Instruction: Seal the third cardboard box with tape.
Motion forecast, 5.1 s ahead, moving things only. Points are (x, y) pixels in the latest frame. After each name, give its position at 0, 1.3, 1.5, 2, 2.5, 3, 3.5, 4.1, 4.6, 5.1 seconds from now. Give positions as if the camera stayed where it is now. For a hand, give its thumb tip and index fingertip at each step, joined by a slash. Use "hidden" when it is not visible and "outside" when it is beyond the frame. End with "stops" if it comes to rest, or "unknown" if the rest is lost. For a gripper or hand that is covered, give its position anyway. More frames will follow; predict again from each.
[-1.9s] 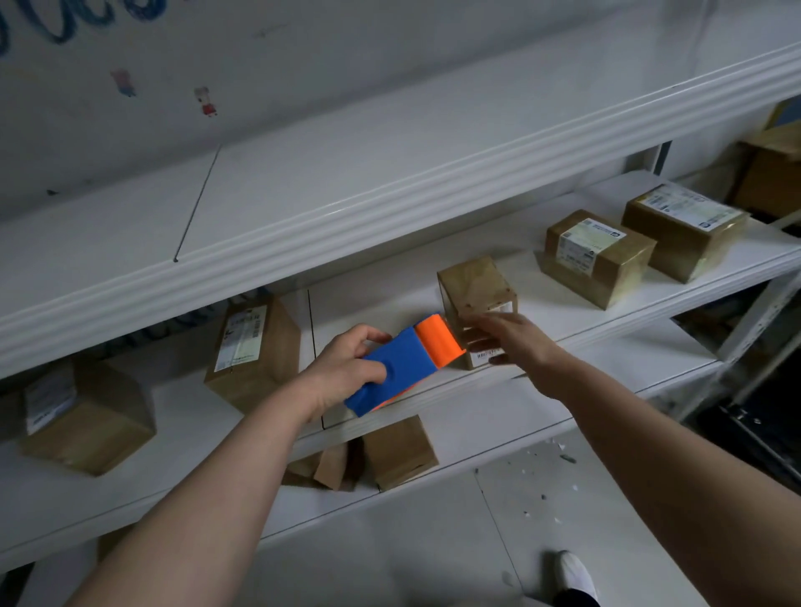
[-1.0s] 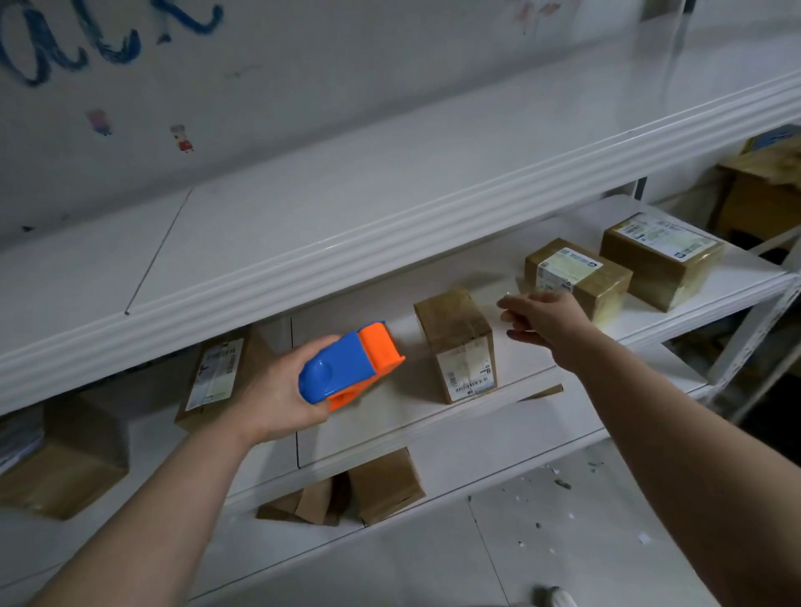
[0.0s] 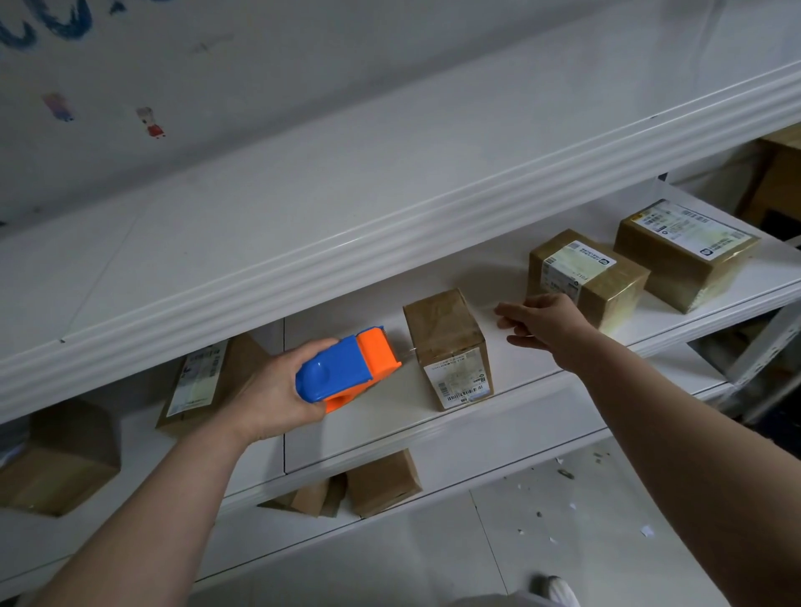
blue and orange tape dispenser: (347, 370) (371, 374) (369, 377) (456, 344) (345, 381) (375, 391) (374, 395) (375, 358) (373, 365) (381, 387)
small cardboard box with white label: (448, 349) (439, 353) (447, 352) (473, 372) (470, 365) (464, 366) (473, 359) (449, 358) (464, 358) (462, 355)
left hand: (326, 406)/(346, 350) (371, 404)/(379, 350) (363, 411)/(375, 349) (425, 359)/(454, 289) (310, 402)/(350, 341) (347, 397)/(374, 344) (344, 402)/(372, 347) (331, 388)/(360, 315) (325, 391)/(365, 321) (339, 403)/(371, 339)
right hand: (497, 306)/(499, 316) (430, 379)/(417, 279) (447, 373)/(409, 283) (490, 388)/(491, 281) (500, 390)/(479, 298) (490, 402)/(466, 310) (456, 440)/(421, 360) (458, 386)/(443, 294) (472, 382)/(449, 283) (457, 403)/(431, 304)

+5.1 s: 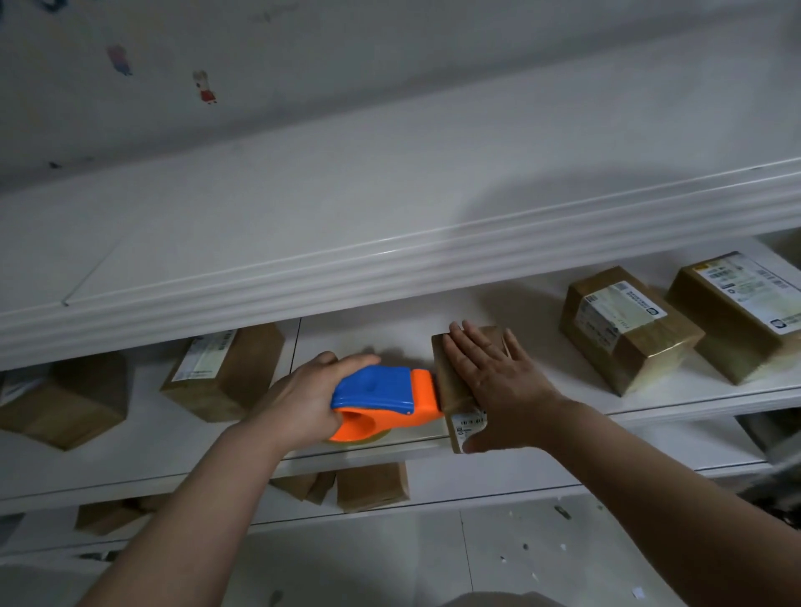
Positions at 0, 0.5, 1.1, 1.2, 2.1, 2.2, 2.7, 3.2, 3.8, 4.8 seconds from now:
blue and orange tape dispenser: (382, 400) (379, 402) (464, 389) (468, 391) (359, 406) (361, 408) (359, 410) (369, 387) (343, 423) (370, 392)
small cardboard box with white label: (473, 386) (471, 373) (474, 408) (475, 408) (464, 401) (462, 401) (471, 395) (470, 387) (447, 395) (489, 388)
left hand: (336, 408)/(381, 349) (338, 409)/(377, 349) (422, 391)/(465, 327) (428, 389)/(476, 326) (314, 405)/(361, 354) (316, 404)/(361, 352) (321, 410)/(363, 357) (325, 395)/(366, 331) (301, 431)/(338, 370) (320, 398)/(367, 336)
right hand: (458, 435)/(450, 324) (431, 443)/(415, 346) (497, 444)/(511, 333) (491, 438)/(498, 324) (488, 442)/(481, 340) (480, 451)/(478, 343) (439, 491)/(429, 391) (447, 395)/(442, 300) (438, 434)/(410, 346) (493, 422)/(495, 307)

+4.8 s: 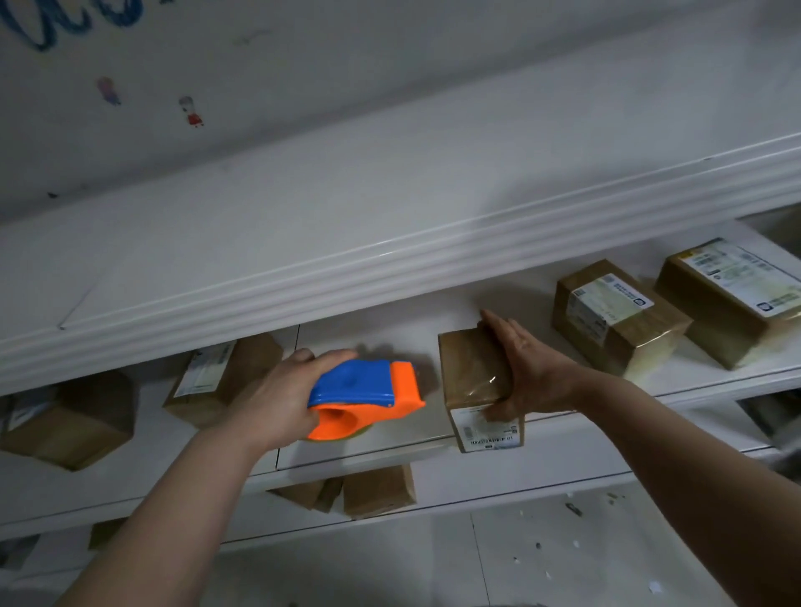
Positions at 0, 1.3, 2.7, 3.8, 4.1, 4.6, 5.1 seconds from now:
blue and orange tape dispenser: (363, 397) (471, 388) (313, 420) (364, 378) (347, 386) (356, 394) (356, 394)
small cardboard box with white label: (481, 387) (478, 411) (481, 396) (484, 396) (483, 396) (488, 399) (490, 399)
left hand: (314, 406)/(358, 342) (428, 384)/(472, 327) (285, 431)/(330, 377) (371, 408)/(364, 351) (382, 399)/(393, 367) (418, 433)/(435, 446) (430, 440)/(435, 433)
right hand: (486, 420)/(483, 307) (490, 437)/(487, 326) (442, 437)/(418, 353) (440, 437)/(420, 353) (446, 440)/(421, 353) (453, 438)/(435, 354) (451, 439)/(435, 353)

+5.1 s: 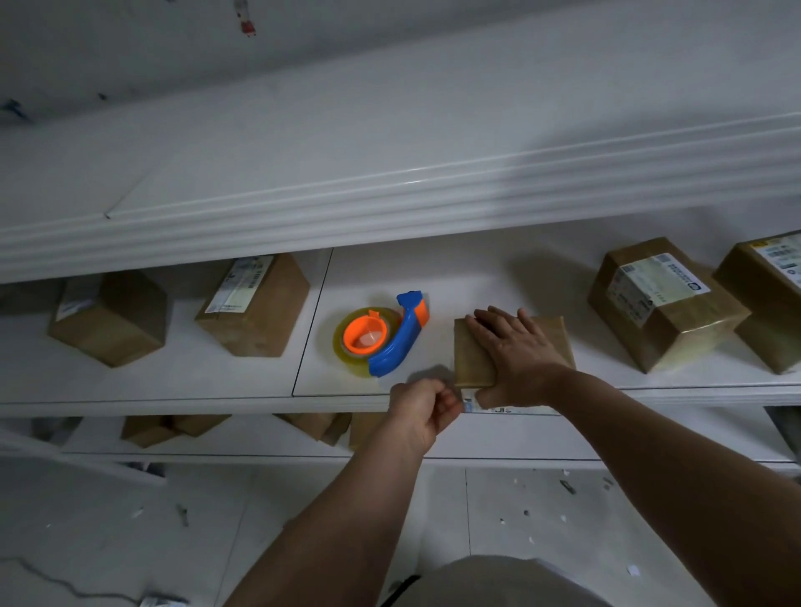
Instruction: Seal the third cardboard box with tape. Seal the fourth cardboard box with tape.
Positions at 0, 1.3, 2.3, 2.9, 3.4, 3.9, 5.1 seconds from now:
small cardboard box with white label: (512, 362) (513, 362) (514, 363) (517, 362) (510, 348) (512, 324) (558, 319)
left hand: (445, 391)/(451, 385) (388, 381)/(411, 341) (449, 381)/(440, 370) (472, 347)/(470, 351) (489, 325)/(461, 320) (463, 252)/(450, 298) (378, 351)/(362, 334)
right hand: (466, 394)/(463, 308) (467, 391)/(465, 307) (468, 391)/(466, 308) (532, 341)/(557, 333) (545, 331)/(568, 316) (567, 294)/(570, 312) (450, 349)/(448, 307)

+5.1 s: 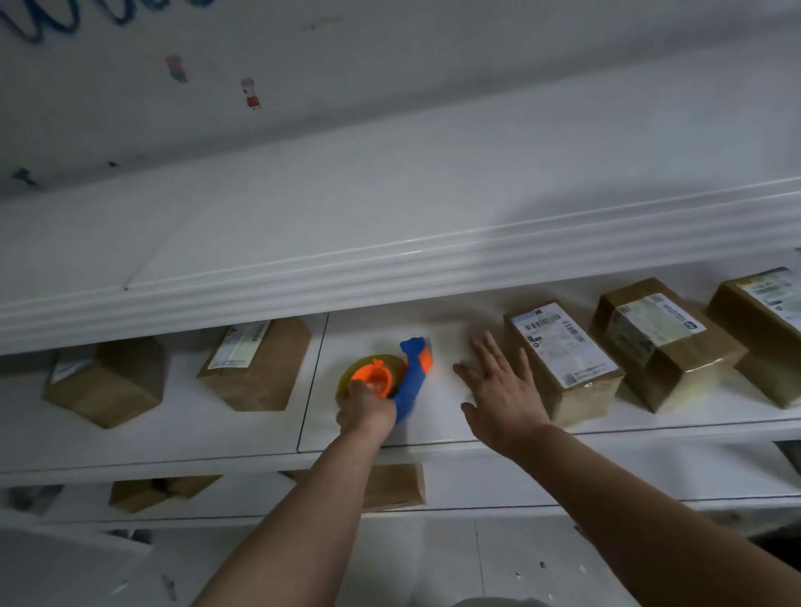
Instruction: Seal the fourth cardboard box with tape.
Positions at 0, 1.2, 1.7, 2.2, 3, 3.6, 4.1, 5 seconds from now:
blue and orange tape dispenser: (386, 379) (355, 389) stops
labelled cardboard box with a hole: (255, 363) (225, 411) (235, 424) (227, 405) (230, 402) (238, 395) (217, 392) (260, 410)
left hand: (384, 401)/(367, 383) (186, 440)/(182, 382) (191, 415)/(190, 400) (178, 422)/(193, 411) (212, 425)/(191, 389) (219, 414)/(196, 394) (195, 390)/(215, 392) (207, 400)/(212, 377)
right hand: (459, 397)/(453, 354) (273, 421)/(280, 403) (265, 406)/(281, 400) (231, 399)/(266, 391) (249, 363)/(267, 365) (266, 389)/(269, 366) (211, 419)/(231, 356) (272, 369)/(290, 372)

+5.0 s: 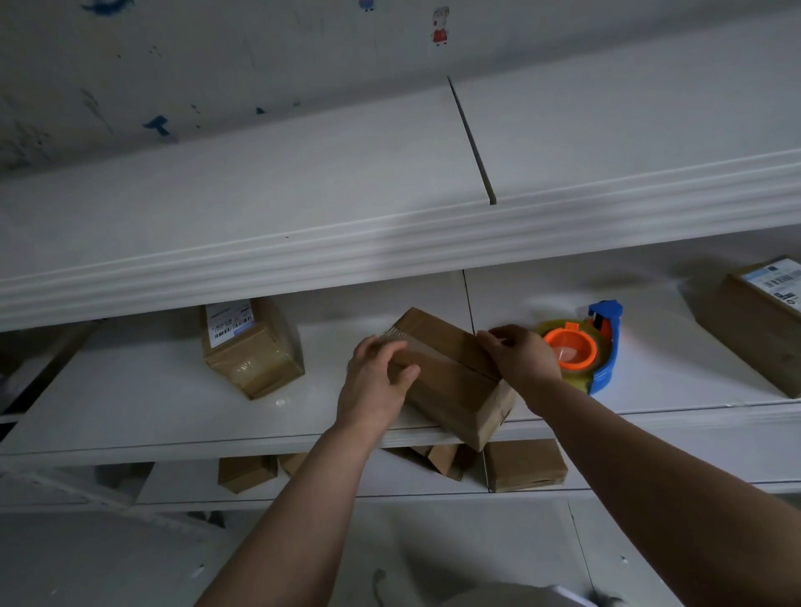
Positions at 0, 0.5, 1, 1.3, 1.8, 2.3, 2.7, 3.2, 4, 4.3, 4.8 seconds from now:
blue and orange tape dispenser: (581, 350) (581, 350) (581, 350) (599, 340) (651, 368) (501, 487) (442, 460) (362, 384) (372, 417) (395, 442) (370, 393)
labelled cardboard box with a hole: (446, 377) (449, 374) (454, 356) stops
left hand: (413, 361)/(406, 338) (422, 362)/(410, 325) (476, 327)/(459, 302) (614, 349)/(595, 347) (660, 381)/(628, 351) (512, 524)/(499, 453) (456, 536)/(424, 428) (351, 429)/(369, 370) (360, 435)/(386, 362) (386, 461)/(419, 390) (357, 430)/(373, 359)
right hand: (479, 329)/(483, 335) (482, 338)/(479, 339) (570, 347)/(549, 322) (668, 364)/(649, 346) (721, 379)/(699, 361) (578, 425)/(554, 452) (490, 410)/(489, 423) (552, 342)/(550, 347) (555, 352)/(549, 353) (569, 352)/(564, 353) (581, 337)/(576, 342)

